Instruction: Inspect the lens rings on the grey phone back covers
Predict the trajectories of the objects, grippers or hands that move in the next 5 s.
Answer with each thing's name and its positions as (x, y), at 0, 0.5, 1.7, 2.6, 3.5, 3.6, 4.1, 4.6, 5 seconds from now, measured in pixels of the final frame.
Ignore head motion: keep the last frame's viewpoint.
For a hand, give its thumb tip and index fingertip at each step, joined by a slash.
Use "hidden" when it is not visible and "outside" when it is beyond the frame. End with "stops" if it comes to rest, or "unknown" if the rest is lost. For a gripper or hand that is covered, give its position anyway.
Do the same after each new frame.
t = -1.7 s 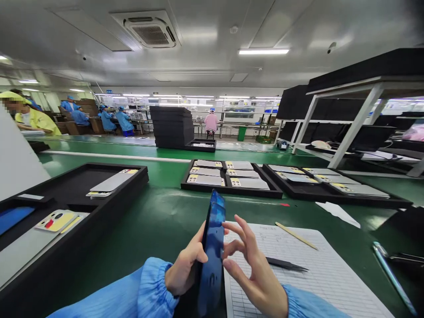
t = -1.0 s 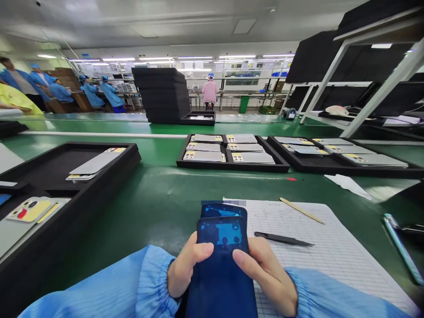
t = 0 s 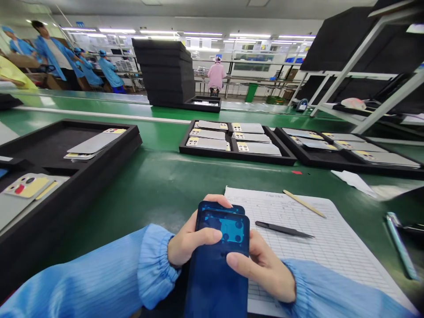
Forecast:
small stack of grey phone back covers with blue inner film: (219, 263) (220, 265) (219, 268) (209, 267) (228, 260) (227, 260) (230, 257) (220, 264) (224, 265)
left hand: (222, 233)/(226, 206) (225, 230)/(227, 207) (214, 235)/(226, 206) (209, 212)/(226, 201) (207, 205)/(220, 199) (204, 205)/(217, 197) (201, 199)/(217, 194) (203, 201)/(222, 202) (207, 204)/(225, 207)
right hand: (230, 255)/(225, 277) (228, 258)/(226, 276) (228, 251)/(219, 267) (228, 261)/(238, 285) (238, 219)/(234, 236) (243, 215)/(237, 227) (257, 201)/(253, 182) (234, 218)/(231, 193) (237, 222)/(233, 196)

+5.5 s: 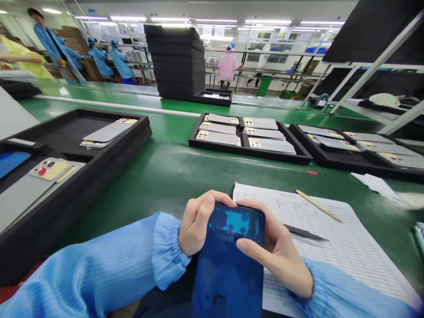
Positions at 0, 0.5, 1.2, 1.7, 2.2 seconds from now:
small stack of grey phone back covers with blue inner film: (231, 261) (242, 223) (242, 193) (306, 120) (265, 114)
left hand: (214, 195)/(235, 209) (237, 203)/(235, 212) (221, 165)/(223, 181) (228, 131)/(232, 139) (226, 135)/(229, 146)
right hand: (238, 237)/(238, 206) (256, 219)/(249, 195) (278, 182)/(228, 203) (318, 114)/(297, 126) (273, 113)/(272, 112)

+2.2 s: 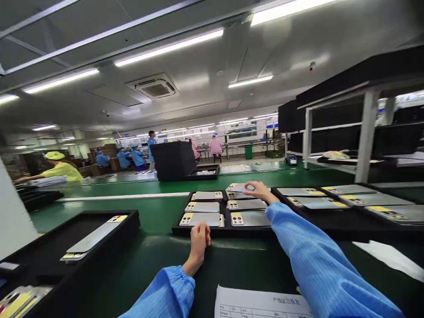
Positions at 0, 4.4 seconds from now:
small stack of grey phone back covers with blue inner film: (240, 189) (237, 199)
thick stack of grey phone back covers: (317, 202) (281, 187)
left hand: (205, 219)/(210, 231) (211, 213)/(218, 220)
right hand: (246, 188)/(245, 186) (284, 189)/(283, 189)

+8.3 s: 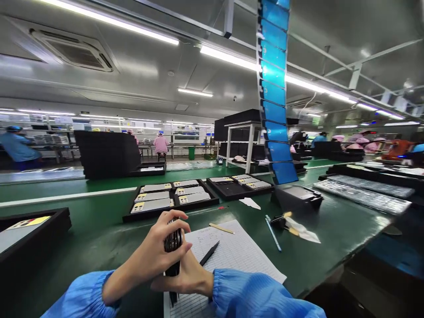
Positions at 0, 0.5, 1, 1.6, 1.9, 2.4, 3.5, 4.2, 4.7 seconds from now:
thick stack of grey phone back covers: (174, 254) (169, 247) (155, 253) (146, 261) (141, 265) (137, 287) (150, 268) (164, 271) (168, 268)
left hand: (189, 241)/(191, 235) (183, 241)/(176, 205) (161, 279)/(149, 221) (155, 266)/(146, 226) (144, 260)/(140, 222) (134, 270)/(145, 233) (151, 255)/(162, 253) (167, 308)/(187, 286) (171, 306)/(192, 294)
right hand: (152, 284)/(160, 237) (150, 298)/(151, 255) (138, 316)/(133, 268) outside/(137, 255) (139, 313)/(143, 252) (142, 292)/(135, 294) (169, 230)/(173, 259) (173, 231)/(175, 219) (178, 225)/(177, 217)

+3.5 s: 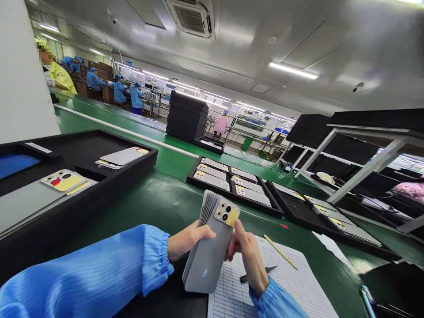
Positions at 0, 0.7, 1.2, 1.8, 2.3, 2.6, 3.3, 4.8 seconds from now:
thick stack of grey phone back covers: (210, 243) (225, 259) (228, 257) (228, 259) (228, 267) (230, 268) (226, 241) (235, 276)
left hand: (217, 233)/(224, 237) (235, 314)/(242, 291) (235, 311)/(244, 302) outside/(242, 311) outside outside/(245, 315) (230, 272)/(231, 268) unknown
right hand: (236, 219)/(230, 249) (246, 226)/(243, 211) (250, 222)/(245, 210) (247, 220)/(242, 209) (250, 229)/(245, 215) (252, 233)/(247, 218) (217, 262)/(222, 261) (230, 291)/(264, 272)

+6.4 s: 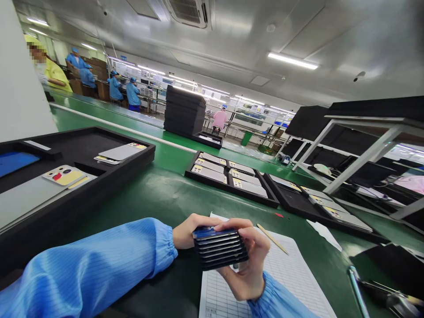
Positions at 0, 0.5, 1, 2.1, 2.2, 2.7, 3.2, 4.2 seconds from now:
thick stack of grey phone back covers: (221, 247) (222, 244) (221, 245) (221, 252) (219, 262) (213, 261) stops
left hand: (222, 240)/(232, 236) (221, 240)/(231, 234) (221, 239)/(231, 234) (205, 292)/(225, 298) (199, 301)/(222, 316) (215, 234)/(223, 242) (210, 218)/(221, 241) (208, 217)/(228, 236)
right hand: (220, 258)/(242, 233) (219, 257)/(239, 225) (214, 256)/(227, 225) (245, 260)/(215, 217) (244, 258)/(214, 216) (225, 247)/(207, 226) (225, 252)/(205, 228) (225, 251)/(205, 229)

